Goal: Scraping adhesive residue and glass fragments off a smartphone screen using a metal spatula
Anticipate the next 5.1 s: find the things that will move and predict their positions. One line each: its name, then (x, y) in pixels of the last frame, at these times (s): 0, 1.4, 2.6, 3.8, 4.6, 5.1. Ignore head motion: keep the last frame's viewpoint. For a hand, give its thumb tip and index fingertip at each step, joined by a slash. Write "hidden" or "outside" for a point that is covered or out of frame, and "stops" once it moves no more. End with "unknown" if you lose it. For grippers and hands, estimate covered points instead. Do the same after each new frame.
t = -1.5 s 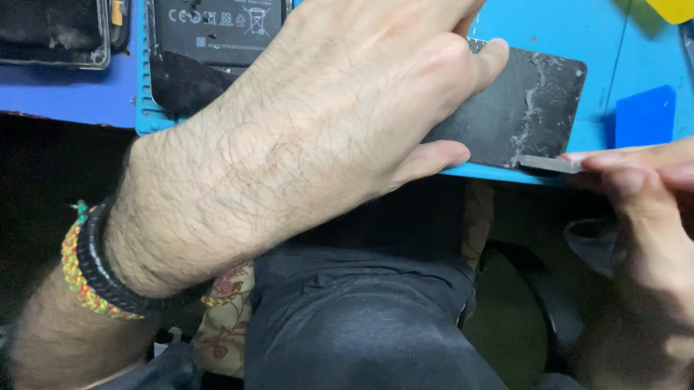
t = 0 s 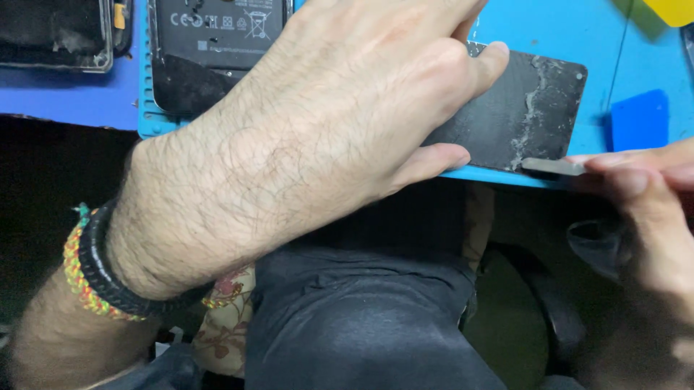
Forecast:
right hand: (619, 162)/(598, 167) (615, 162)/(610, 170) (617, 156)/(624, 169) (617, 160)/(592, 164) (616, 158)/(594, 163) (622, 163)/(602, 166)

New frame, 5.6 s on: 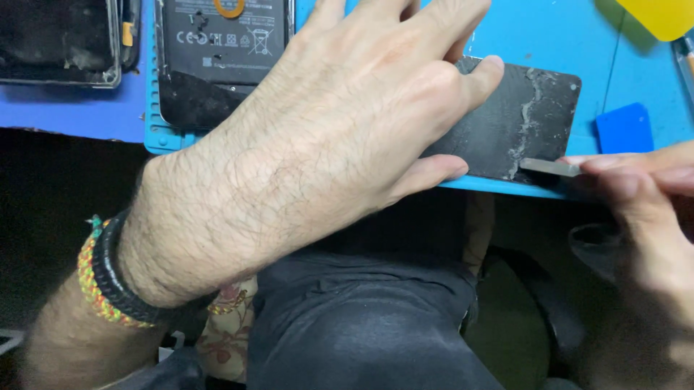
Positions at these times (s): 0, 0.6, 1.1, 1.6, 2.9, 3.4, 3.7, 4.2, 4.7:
right hand: (612, 165)/(595, 167) (606, 164)/(590, 164) (602, 164)/(610, 176) (603, 167)/(628, 173) (603, 165)/(611, 173) (612, 163)/(621, 171) (608, 160)/(615, 168) (602, 166)/(618, 180) (608, 169)/(612, 181)

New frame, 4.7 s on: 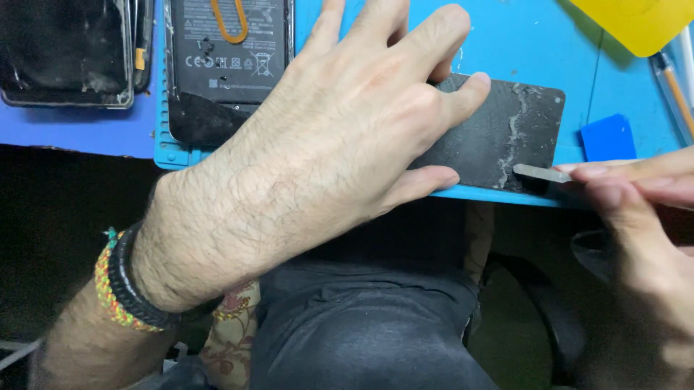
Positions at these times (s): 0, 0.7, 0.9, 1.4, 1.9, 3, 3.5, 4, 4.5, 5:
metal spatula: (565, 178) (555, 176) (550, 174) (551, 174) (555, 172) (549, 172) (554, 167) outside outside outside
black smartphone screen with adhesive residue: (464, 136) (461, 135) (462, 134) (464, 134) (466, 134) (462, 134) (464, 133) (452, 129) (497, 139) (480, 112)
left hand: (447, 177)/(459, 82) (447, 179)/(457, 85) (445, 178)/(457, 84) (448, 176)/(461, 80) (445, 177)/(460, 83) (445, 178)/(459, 82) (447, 176)/(459, 82) (457, 177)/(447, 94) (464, 198)/(486, 85) (472, 177)/(481, 51)
right hand: (595, 174)/(599, 186) (587, 170)/(602, 186) (580, 177)/(610, 195) (582, 171)/(614, 194) (584, 168)/(603, 194) (585, 177)/(591, 196) (582, 165)/(581, 187) (690, 150)/outside outside outside

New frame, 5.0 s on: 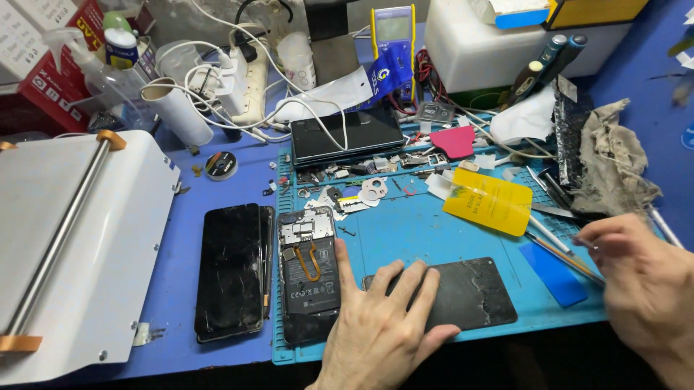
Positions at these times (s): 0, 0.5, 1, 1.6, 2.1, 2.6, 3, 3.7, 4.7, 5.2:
metal spatula: (594, 249) (565, 250) (563, 251) (561, 253) (534, 253) (530, 259) stops
black smartphone screen with adhesive residue: (447, 296) (442, 299) (442, 299) (442, 300) (441, 300) (432, 293) (442, 297) (436, 304) (469, 283) (473, 291)
left hand: (459, 330)/(435, 269) (445, 321)/(434, 274) (438, 316)/(433, 274) (440, 319)/(429, 279) (441, 314)/(429, 278) (437, 296)/(415, 290) (427, 300)/(429, 273) (430, 303)/(431, 272) (457, 306)/(449, 316) (465, 314)/(447, 311)
right hand: (618, 238)/(585, 238) (537, 246)/(554, 241) (538, 249)/(556, 240) (540, 245)/(552, 244) (544, 242)/(549, 239) (551, 283)/(547, 261) (512, 314)/(479, 294) (489, 334)/(490, 301) (523, 303)/(495, 298) (542, 321)/(511, 303)

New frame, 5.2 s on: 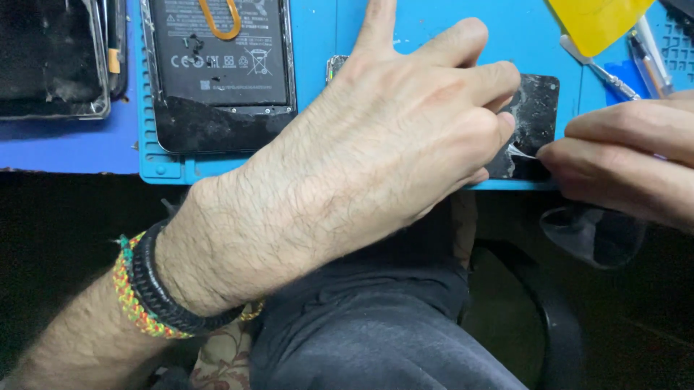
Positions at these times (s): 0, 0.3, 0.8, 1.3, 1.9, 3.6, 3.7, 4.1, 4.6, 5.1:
black smartphone screen with adhesive residue: (528, 117) (529, 114) (531, 109) (501, 166) (507, 171) (534, 116) (537, 119) (529, 145) (530, 136) (521, 139)
small wad of peeled adhesive: (525, 154) (523, 155) hidden hidden (523, 164) hidden (524, 173) (533, 177) hidden hidden
left hand: (492, 153)/(465, 145) (483, 129)/(460, 150) (497, 126)/(462, 146) (483, 101)/(587, 18) (467, 139)/(480, 123) (490, 116)/(474, 145) (488, 116)/(472, 144) (475, 121)/(468, 135) (475, 127)/(465, 133) (471, 141)/(467, 122)
right hand: (574, 179)/(543, 148) (560, 173)/(541, 143) (585, 195)/(518, 152) (571, 183)/(516, 144) (566, 173)/(543, 173) (588, 167)/(542, 163) (586, 191)/(553, 149) (538, 202)/(555, 170) (621, 158)/(560, 158) (602, 207)/(556, 169)

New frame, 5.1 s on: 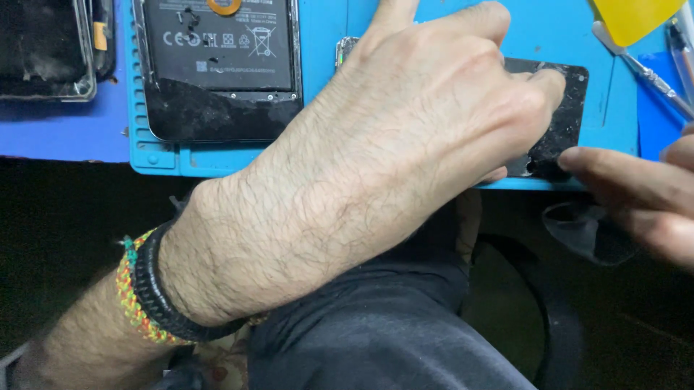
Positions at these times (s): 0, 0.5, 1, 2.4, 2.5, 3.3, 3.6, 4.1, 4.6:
black smartphone screen with adhesive residue: (555, 132) (564, 130) (583, 115) (576, 110) (573, 108) (583, 123) (577, 119) (566, 92) (524, 69)
left hand: (497, 133)/(498, 112) (482, 155)/outside (498, 169)/outside (566, 160)/(555, 112) (551, 143)/(553, 106) (553, 163)/(549, 123) (542, 158)/(552, 121) (531, 131)/(544, 124) (539, 71)/(538, 123)
right hand: (621, 206)/(575, 164) (646, 155)/(642, 126) (612, 167)/(634, 122) (677, 41)/(675, 26) outside outside outside outside (635, 137)/(638, 87)

